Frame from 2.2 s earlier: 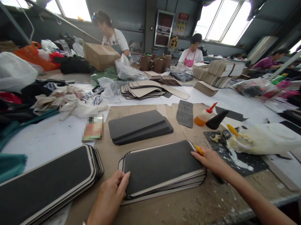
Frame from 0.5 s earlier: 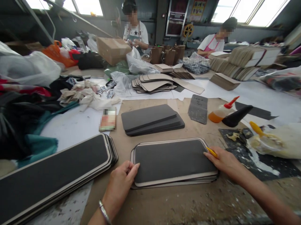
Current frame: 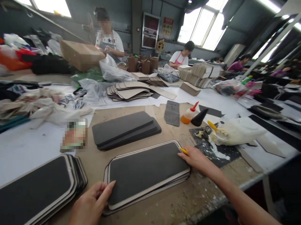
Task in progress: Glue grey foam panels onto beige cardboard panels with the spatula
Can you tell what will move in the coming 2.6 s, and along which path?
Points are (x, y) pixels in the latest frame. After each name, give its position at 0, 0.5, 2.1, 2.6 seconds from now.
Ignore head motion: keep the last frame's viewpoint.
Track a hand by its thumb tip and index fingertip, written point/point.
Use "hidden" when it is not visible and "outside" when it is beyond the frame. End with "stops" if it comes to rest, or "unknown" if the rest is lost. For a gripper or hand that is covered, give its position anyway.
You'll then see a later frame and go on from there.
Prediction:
left hand: (116, 183)/(108, 198) (116, 183)/(108, 197) (112, 181)/(108, 196) (112, 183)/(107, 188)

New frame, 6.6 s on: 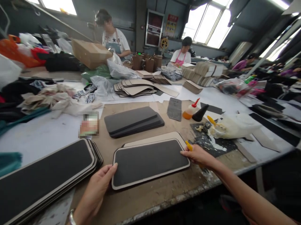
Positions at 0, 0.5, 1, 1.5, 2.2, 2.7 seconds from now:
grey foam panel on beige cardboard backing: (150, 162) (151, 162) (146, 157) (117, 162) (75, 178) outside
yellow-handled glue spatula brush: (190, 147) (190, 147) (196, 142) (176, 138) (146, 139) (96, 137)
left hand: (121, 165)/(122, 169) (123, 167)/(122, 169) (105, 172)/(109, 168) (55, 193)/(65, 185) outside outside
right hand: (180, 152)/(186, 155) (182, 152)/(186, 153) (183, 145)/(189, 148) (161, 143)/(168, 144) (130, 146)/(139, 146) (82, 148)/(94, 147)

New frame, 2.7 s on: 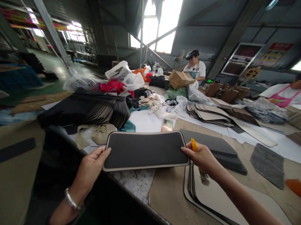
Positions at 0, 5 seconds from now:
right hand: (182, 148)/(189, 153) outside

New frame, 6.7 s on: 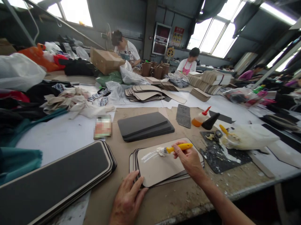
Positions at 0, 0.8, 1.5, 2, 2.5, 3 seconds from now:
yellow-handled glue spatula brush: (176, 148) (170, 163) (217, 160) (195, 169) (202, 170) (183, 163)
right hand: (173, 145)/(174, 146) (169, 160)/(167, 162) (214, 156)/(213, 157) (191, 169)/(189, 167) (199, 166)/(199, 167) (181, 158)/(181, 159)

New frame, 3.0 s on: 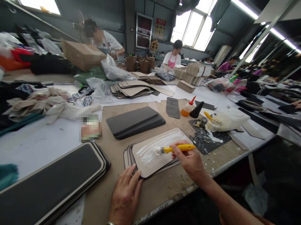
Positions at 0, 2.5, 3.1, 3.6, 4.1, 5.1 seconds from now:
yellow-handled glue spatula brush: (175, 149) (202, 144) (171, 165) (215, 146) (200, 145) (204, 127)
left hand: (139, 179)/(140, 171) (139, 183)/(139, 175) (144, 183)/(142, 175) (144, 181)/(146, 173) (144, 174)/(146, 171) (143, 179)/(144, 169)
right hand: (173, 145)/(173, 146) (201, 141)/(199, 143) (173, 161)/(170, 162) (216, 142)/(212, 143) (201, 140)/(198, 141) (199, 128)/(197, 133)

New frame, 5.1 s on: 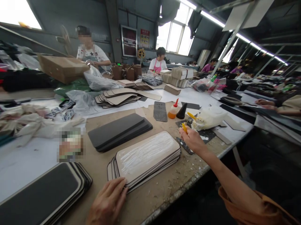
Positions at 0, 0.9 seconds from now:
yellow-handled glue spatula brush: (184, 128) (177, 140)
right hand: (180, 129)/(179, 134) (175, 142)/(175, 145)

